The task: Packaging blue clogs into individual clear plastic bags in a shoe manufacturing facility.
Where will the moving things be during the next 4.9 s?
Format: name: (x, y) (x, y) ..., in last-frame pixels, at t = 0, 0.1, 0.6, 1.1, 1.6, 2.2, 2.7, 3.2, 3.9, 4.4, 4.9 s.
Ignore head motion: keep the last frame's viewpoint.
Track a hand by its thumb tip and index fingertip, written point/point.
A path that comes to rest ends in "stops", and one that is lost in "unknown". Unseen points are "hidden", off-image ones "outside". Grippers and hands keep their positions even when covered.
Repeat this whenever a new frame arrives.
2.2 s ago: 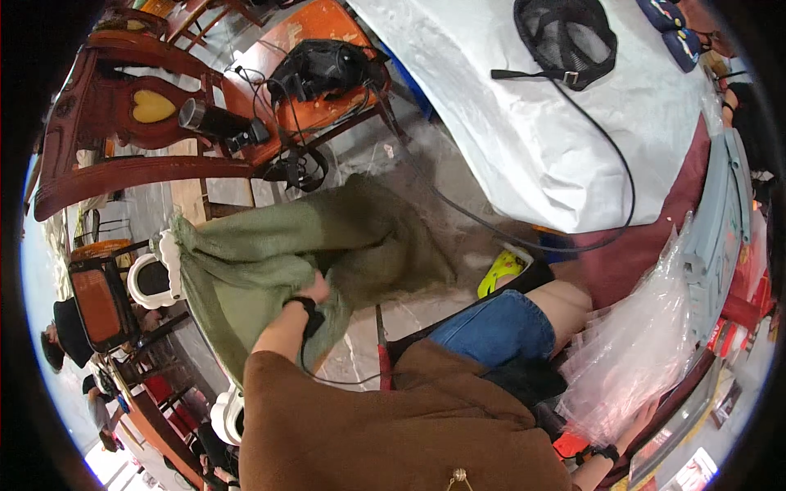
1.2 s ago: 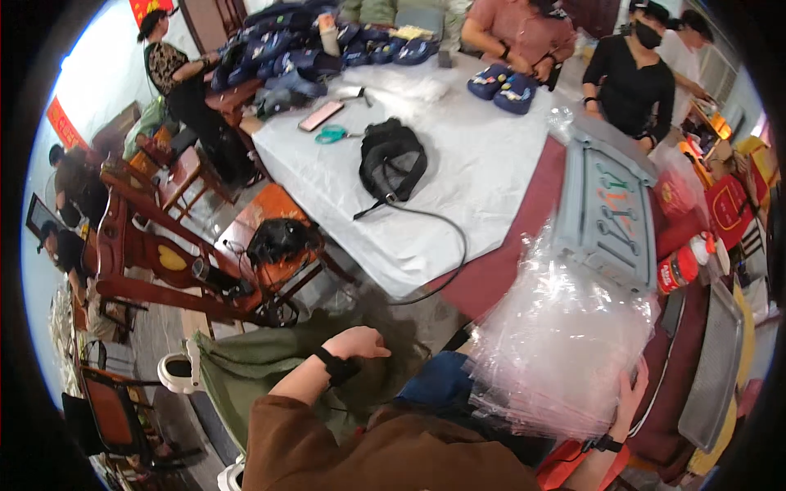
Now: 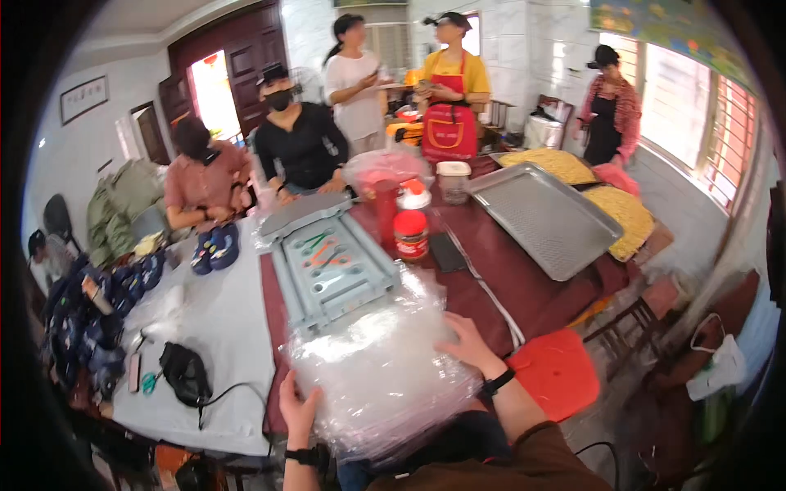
left hand: (318, 392)/(294, 372) (316, 390)/(294, 373) (316, 389)/(296, 373) (319, 386)/(299, 373) (322, 386)/(302, 375) (325, 381)/(305, 368) (325, 383)/(305, 371) (325, 384)/(304, 371) (335, 377)/(302, 356) (379, 406)/(367, 374) (378, 403)/(367, 374)
right hand: (440, 346)/(444, 317) (436, 345)/(442, 317) (438, 345)/(444, 318) (440, 342)/(446, 317) (445, 341)/(446, 317) (454, 336)/(454, 311) (449, 340)/(450, 315) stops

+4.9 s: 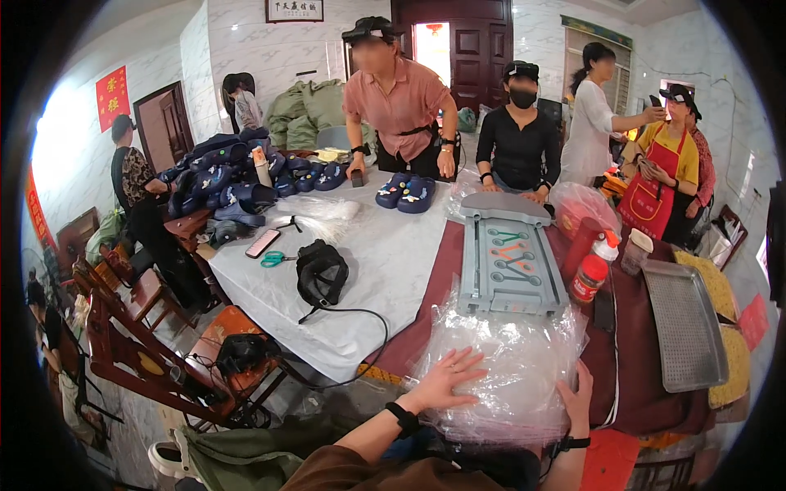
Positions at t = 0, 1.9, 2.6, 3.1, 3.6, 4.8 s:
navy blue clog with charms: (237, 217) (237, 217) (242, 210) (243, 208) (240, 185) (513, 350)
left hand: (475, 400)/(487, 371) (296, 273)/(287, 268) (269, 227)/(252, 216) (264, 223)/(254, 221) (234, 209)/(232, 210) (467, 417)/(477, 383)
right hand: (559, 386)/(578, 363) (520, 410)/(520, 379) (503, 359)/(503, 356) (497, 358)/(498, 360) (494, 358)/(494, 355) (520, 379)/(527, 354)

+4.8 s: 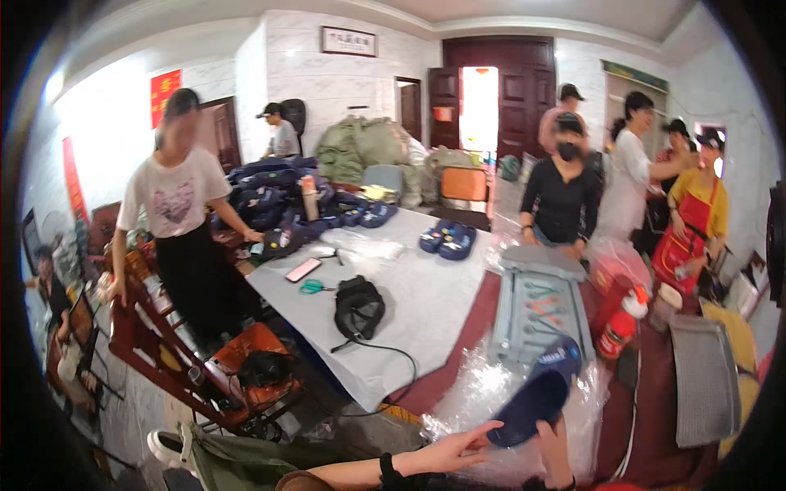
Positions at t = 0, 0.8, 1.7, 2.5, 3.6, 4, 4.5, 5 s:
black mesh cap with camera and cable: (359, 307) (362, 307) (326, 244) (218, 183) stops
left hand: (484, 455)/(499, 424) (346, 275)/(315, 271) (365, 274)/(351, 257) (489, 434)/(499, 389) (477, 447)/(488, 412) stops
right hand: (540, 424)/(550, 401) (538, 430)/(556, 412) (534, 435)/(552, 414) (544, 434)/(563, 407) (547, 439)/(568, 410) (542, 442)/(564, 416) stops

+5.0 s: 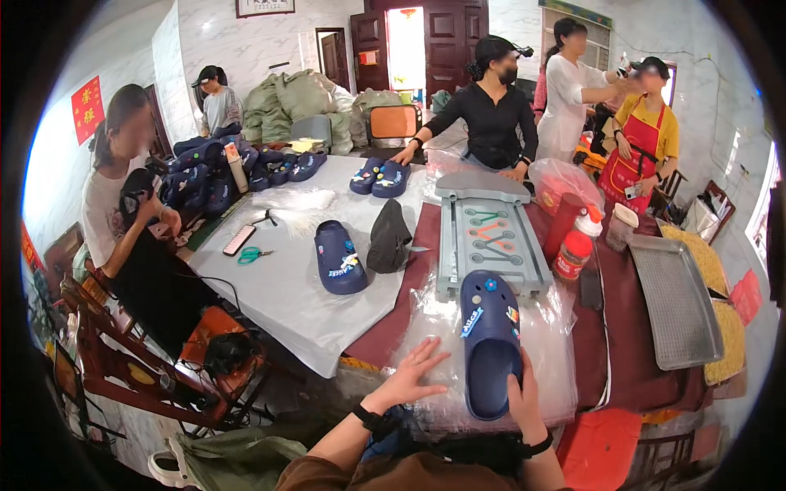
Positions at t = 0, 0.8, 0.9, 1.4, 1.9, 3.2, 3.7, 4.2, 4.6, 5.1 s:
navy blue clog with charms: (491, 342) (493, 341) (496, 342) (493, 338) (490, 345) (486, 345) (487, 342) (517, 332) (562, 317) (568, 278)
left hand: (445, 392)/(449, 353) (477, 374)/(462, 332) (478, 375)/(465, 335) (472, 362)/(461, 323) (476, 375)/(464, 339) (466, 379)/(454, 341) (468, 373)/(455, 337) (465, 383)/(464, 349) (470, 385)/(470, 360) (464, 383)/(470, 353)
right hand: (512, 376)/(525, 348) (512, 375)/(524, 349) (516, 377)/(527, 350) (511, 370)/(521, 349) (512, 378)/(521, 357) (502, 378)/(516, 350) (503, 376)/(517, 350) (530, 376)/(546, 350) (575, 377)/(585, 347) (578, 338)/(601, 304)

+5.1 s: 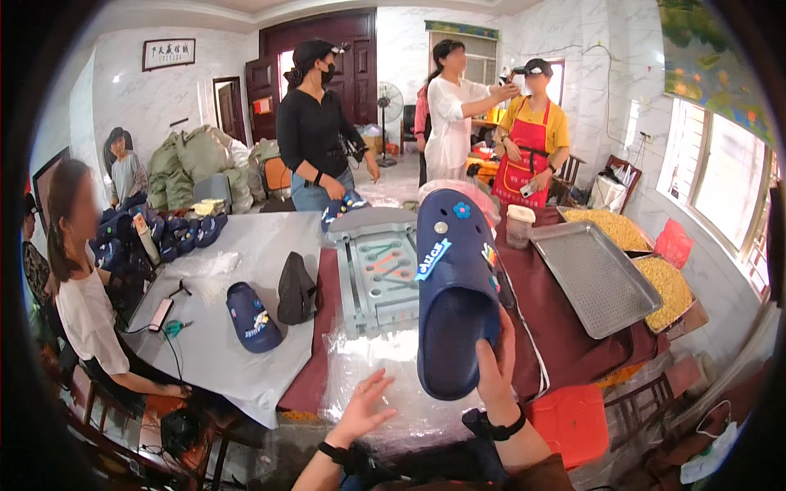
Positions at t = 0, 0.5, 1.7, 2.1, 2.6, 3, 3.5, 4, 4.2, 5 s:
navy blue clog with charms: (457, 292) (430, 317) (434, 343) (466, 341) (533, 343) (517, 354) (516, 352) (489, 358) (484, 361) (435, 338)
left hand: (396, 408)/(392, 380) (393, 406)/(377, 358) (405, 412)/(394, 383) (409, 428)/(410, 399) (390, 364)/(394, 357) (402, 395)/(405, 386) (407, 422)/(415, 402) (410, 423)/(417, 402) (411, 425)/(417, 403) (408, 426)/(414, 412)
right hand: (482, 342)/(498, 306) (453, 359)/(467, 326) (458, 381)/(470, 353) (495, 376)/(500, 353) (562, 379)/(553, 355) (554, 386)/(545, 362) (551, 386)/(542, 361) (529, 391)/(522, 368) (522, 392)/(517, 369) (465, 376)/(472, 349)

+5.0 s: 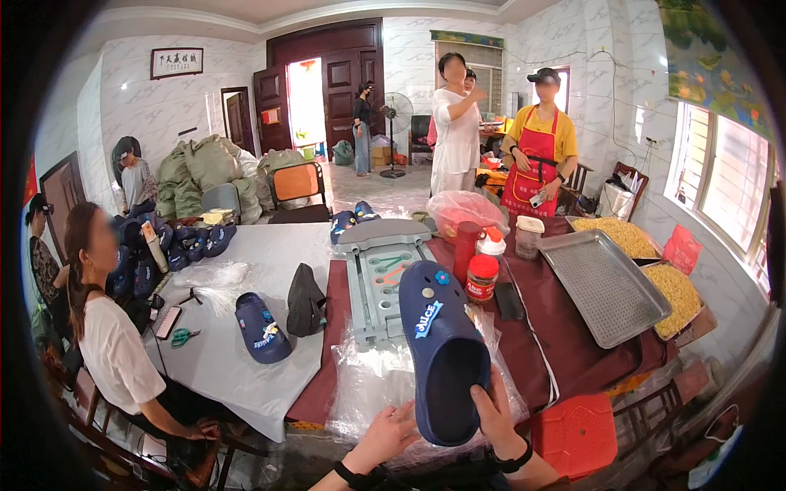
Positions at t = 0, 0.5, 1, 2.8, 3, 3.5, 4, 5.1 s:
navy blue clog with charms: (443, 350) (440, 358) (445, 366) (523, 354) (520, 360) (520, 363) (451, 425) (435, 363)
single clear plastic bag: hidden hidden hidden (418, 389) (418, 389) (408, 386) (433, 354) (425, 371)
left hand: (416, 436)/(421, 423) (419, 438)/(416, 423) (418, 437)/(421, 417) (409, 417)/(419, 401) (409, 425)/(419, 407) (365, 416)/(366, 392) (395, 368)/(395, 347) (412, 408)/(427, 385)
right hand: (473, 387)/(480, 360) (464, 389)/(473, 362) (466, 396)/(474, 372) (545, 391)/(542, 369) (543, 397)/(540, 374) (545, 408)/(543, 379) (524, 431)/(503, 405) (456, 390)/(464, 368)

